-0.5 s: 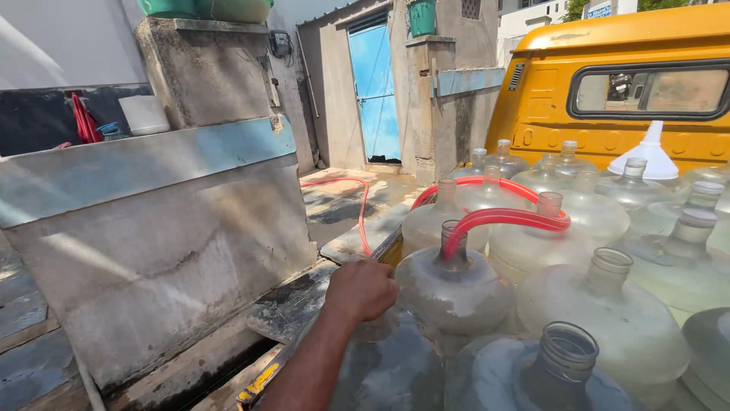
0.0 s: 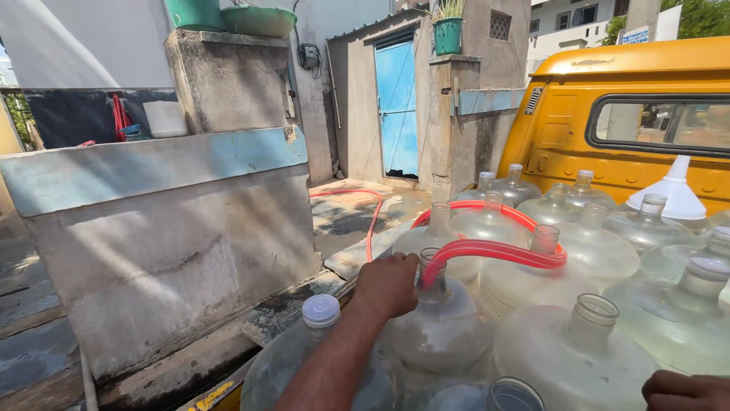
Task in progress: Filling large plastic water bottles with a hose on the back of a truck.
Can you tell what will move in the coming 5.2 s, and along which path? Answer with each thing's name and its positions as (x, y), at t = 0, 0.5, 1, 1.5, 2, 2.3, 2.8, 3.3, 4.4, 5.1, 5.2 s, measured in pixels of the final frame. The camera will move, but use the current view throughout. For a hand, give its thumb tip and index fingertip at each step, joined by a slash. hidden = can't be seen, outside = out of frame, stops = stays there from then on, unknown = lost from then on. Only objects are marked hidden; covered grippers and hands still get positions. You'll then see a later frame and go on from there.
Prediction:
red striped hose: (490, 249) (479, 247) (473, 245) (480, 232) stops
left hand: (407, 287)/(409, 268) (448, 256)/(438, 237) (444, 253)/(434, 242) (442, 244)/(434, 238) stops
right hand: outside/(707, 404) (546, 307)/(533, 304) (536, 269)/(524, 265) (544, 279)/(515, 255) (538, 264)/(519, 240) (534, 263)/(517, 245) (532, 258)/(510, 239) (534, 264)/(512, 243) stops

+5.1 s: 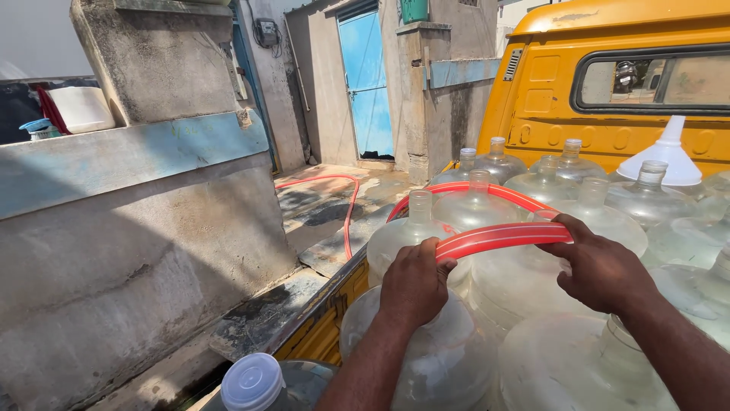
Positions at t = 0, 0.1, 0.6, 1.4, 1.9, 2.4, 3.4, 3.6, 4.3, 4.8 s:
red striped hose: (500, 235) (501, 234) (491, 236) (503, 233) (512, 206) (512, 198) (500, 241) stops
left hand: (454, 260)/(435, 242) (454, 260)/(436, 245) (412, 231)/(428, 227) (463, 267)/(443, 250) (470, 231)/(453, 218) (474, 217)/(457, 208) (455, 268)/(438, 247) (457, 270)/(438, 249) (457, 267)/(437, 243) (460, 266)/(440, 242)
right hand: (569, 278)/(538, 242) (569, 277)/(540, 246) (570, 278)/(543, 249) (569, 276)/(543, 245) (563, 266)/(548, 230) (560, 266)/(551, 225) (564, 285)/(536, 251) (565, 287)/(536, 249) (564, 289)/(539, 252) (572, 293)/(551, 261)

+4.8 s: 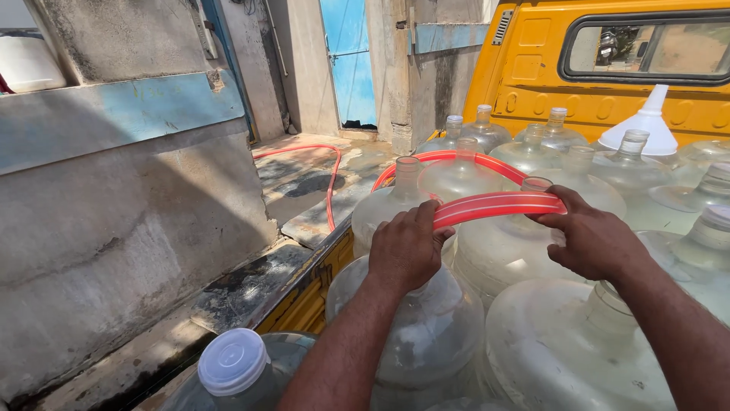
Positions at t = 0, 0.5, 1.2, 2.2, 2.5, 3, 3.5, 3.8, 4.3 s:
left hand: (453, 229)/(433, 205) (450, 228)/(431, 206) (458, 225)/(437, 203) (462, 229)/(442, 206) (465, 230)/(445, 206) (543, 261)/(543, 233) (545, 251)/(551, 239) (584, 273)/(542, 224) (549, 277)/(529, 229)
right hand: (557, 254)/(539, 224) (557, 251)/(537, 221) (568, 249)/(541, 213) (568, 251)/(544, 218) (572, 249)/(544, 214) (558, 255)/(542, 210) (542, 258)/(539, 214) (538, 256)/(532, 216) (535, 256)/(535, 218)

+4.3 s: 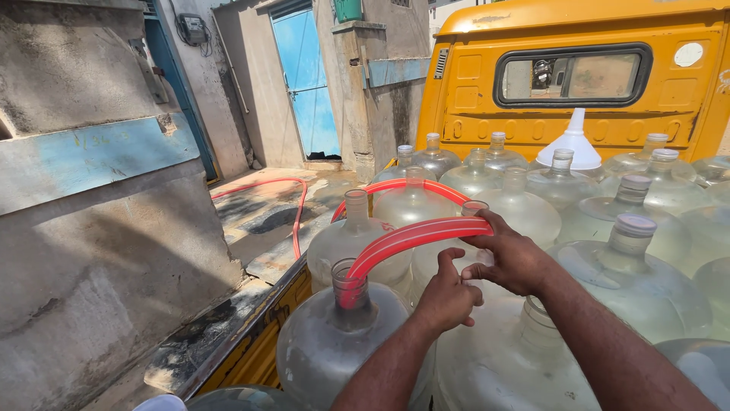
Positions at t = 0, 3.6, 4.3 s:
left hand: (476, 299)/(458, 253) outside/(366, 381) (375, 263)/(362, 244)
right hand: (463, 279)/(463, 242) (474, 271)/(455, 245) (477, 271)/(459, 244)

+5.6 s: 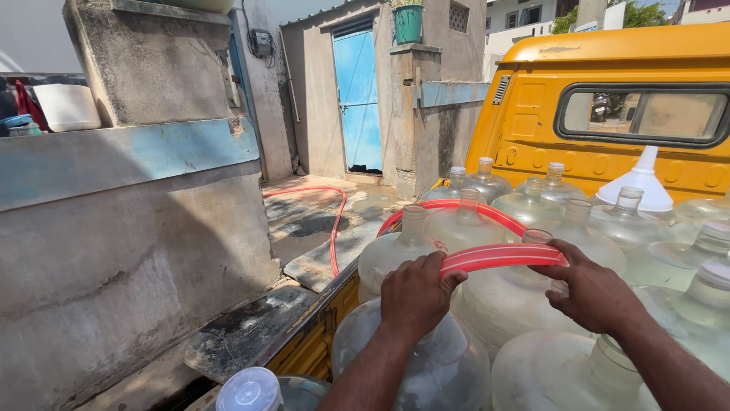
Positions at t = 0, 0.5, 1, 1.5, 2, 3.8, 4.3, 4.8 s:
red striped hose: (500, 255) (492, 255) (490, 255) (485, 256) (485, 257) (472, 270) (480, 270) (497, 261)
left hand: (469, 274)/(443, 258) (462, 278)/(436, 262) (454, 276)/(435, 267) (449, 284)/(427, 261) (446, 293)/(425, 284) (463, 301)/(439, 285) (456, 305)/(440, 288) (456, 301)/(441, 282)

